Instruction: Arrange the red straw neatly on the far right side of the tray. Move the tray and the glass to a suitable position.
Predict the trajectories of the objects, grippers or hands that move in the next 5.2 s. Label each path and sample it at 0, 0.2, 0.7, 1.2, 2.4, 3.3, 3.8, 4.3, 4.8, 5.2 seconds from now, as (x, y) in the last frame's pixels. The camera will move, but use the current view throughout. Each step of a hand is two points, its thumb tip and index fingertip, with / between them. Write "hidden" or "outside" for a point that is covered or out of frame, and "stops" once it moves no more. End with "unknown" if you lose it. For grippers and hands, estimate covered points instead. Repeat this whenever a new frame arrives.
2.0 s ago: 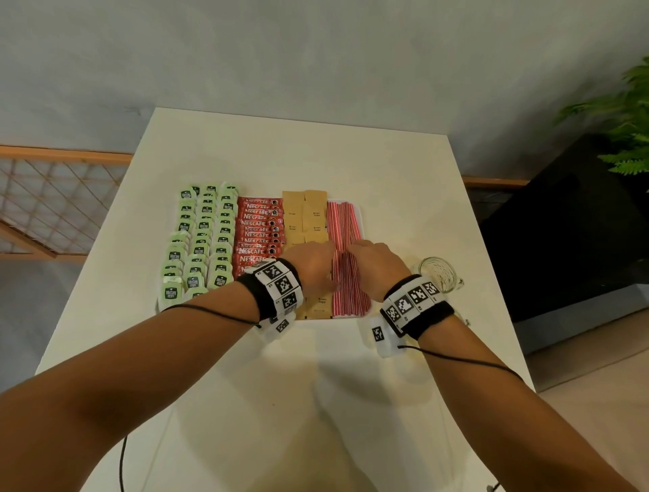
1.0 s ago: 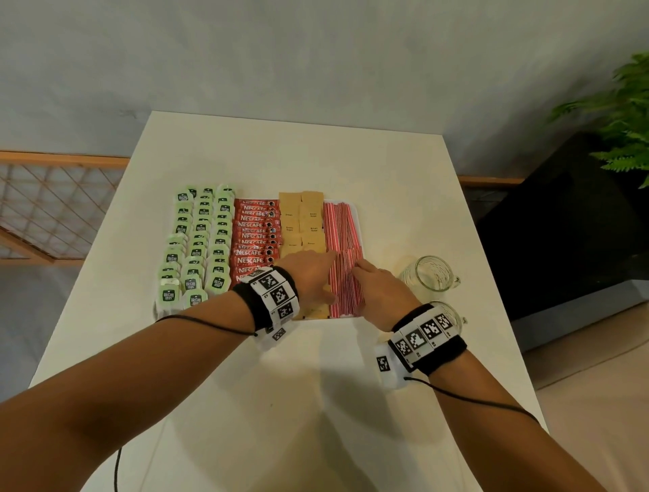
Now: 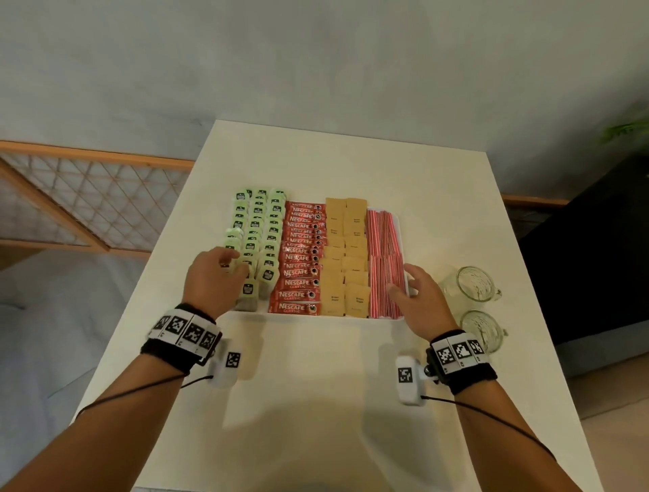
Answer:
white tray of sachets: (314, 259) (314, 259) (306, 260) (307, 257) (313, 226) (315, 162) (317, 179) (311, 190) stops
bunch of red striped straws: (384, 264) (384, 264) (380, 263) (384, 261) (399, 233) (393, 175) (383, 190) (376, 201) stops
left hand: (244, 263)/(238, 254) (225, 272)/(212, 260) (229, 278)/(215, 289) (232, 263)/(220, 262) (235, 235)/(232, 231) (248, 170)/(246, 170) (265, 189)/(250, 191) (259, 201)/(239, 214) (242, 234)/(237, 225) (241, 227)/(233, 225)
right hand: (387, 283)/(399, 265) (385, 289)/(393, 274) (388, 290)/(400, 309) (376, 280)/(384, 282) (386, 265)/(403, 253) (378, 199)/(397, 192) (366, 209)/(385, 207) (358, 217)/(381, 225) (366, 249)/(380, 241) (370, 240)/(381, 235)

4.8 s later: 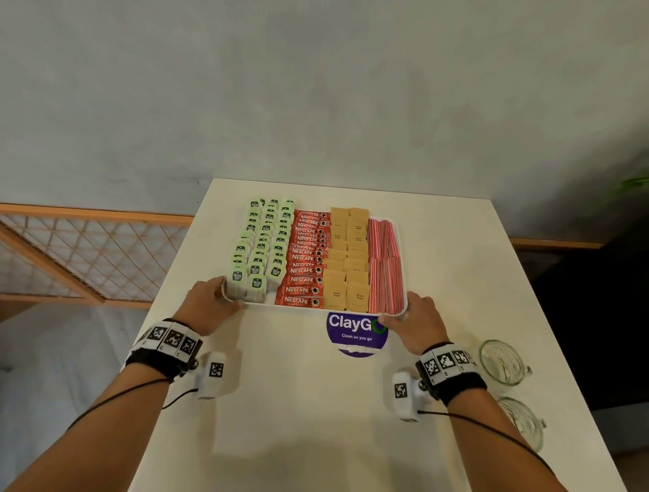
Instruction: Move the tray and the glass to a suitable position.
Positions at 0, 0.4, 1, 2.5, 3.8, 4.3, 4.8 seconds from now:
bunch of red striped straws: (385, 266) (385, 260) (385, 257) (396, 255) stops
clear glass mug: (498, 363) (498, 363) (498, 363) (498, 363) (499, 374) (471, 330) (446, 284)
clear glass mug: (517, 424) (517, 424) (517, 424) (517, 424) (423, 363) (416, 337) (416, 334)
left hand: (243, 306)/(238, 295) (242, 297)/(233, 296) (243, 295)/(234, 293) (360, 345)/(354, 313) (444, 395)/(425, 335) (434, 360)/(422, 309) (439, 293)/(427, 276)
right hand: (378, 318)/(393, 307) (382, 306)/(394, 299) (382, 305)/(394, 300) (484, 353)/(486, 354) (496, 396)/(500, 339) (472, 345)/(476, 301) (448, 298)/(452, 259)

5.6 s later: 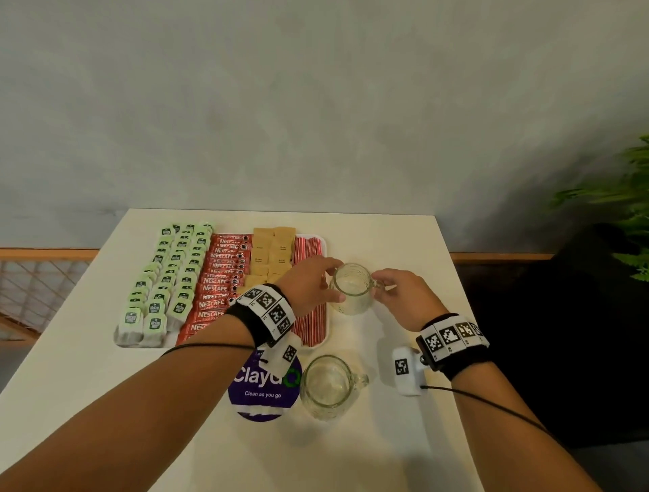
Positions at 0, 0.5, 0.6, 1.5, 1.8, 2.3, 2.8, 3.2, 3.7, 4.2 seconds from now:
clear glass mug: (352, 287) (349, 264) (349, 262) stops
clear glass mug: (329, 387) (329, 387) (329, 387) (329, 387) (329, 387) (327, 381) (335, 358) (352, 308) (355, 318) (353, 308)
left hand: (344, 296)/(344, 266) (344, 271)/(340, 243) (344, 268)/(339, 240) (336, 263)/(325, 233) (328, 287)/(327, 265) (321, 398)/(319, 357) (330, 387)/(327, 338) (347, 325)/(352, 292) (353, 335)/(350, 297) (346, 318)/(341, 281)
right hand: (371, 290)/(367, 279) (365, 271)/(361, 251) (365, 270)/(361, 248) (368, 276)/(380, 246) (369, 297)/(370, 276) (355, 370)/(347, 351) (361, 363)/(340, 345) (374, 309)/(356, 295) (378, 319)/(358, 301) (370, 317)/(366, 289)

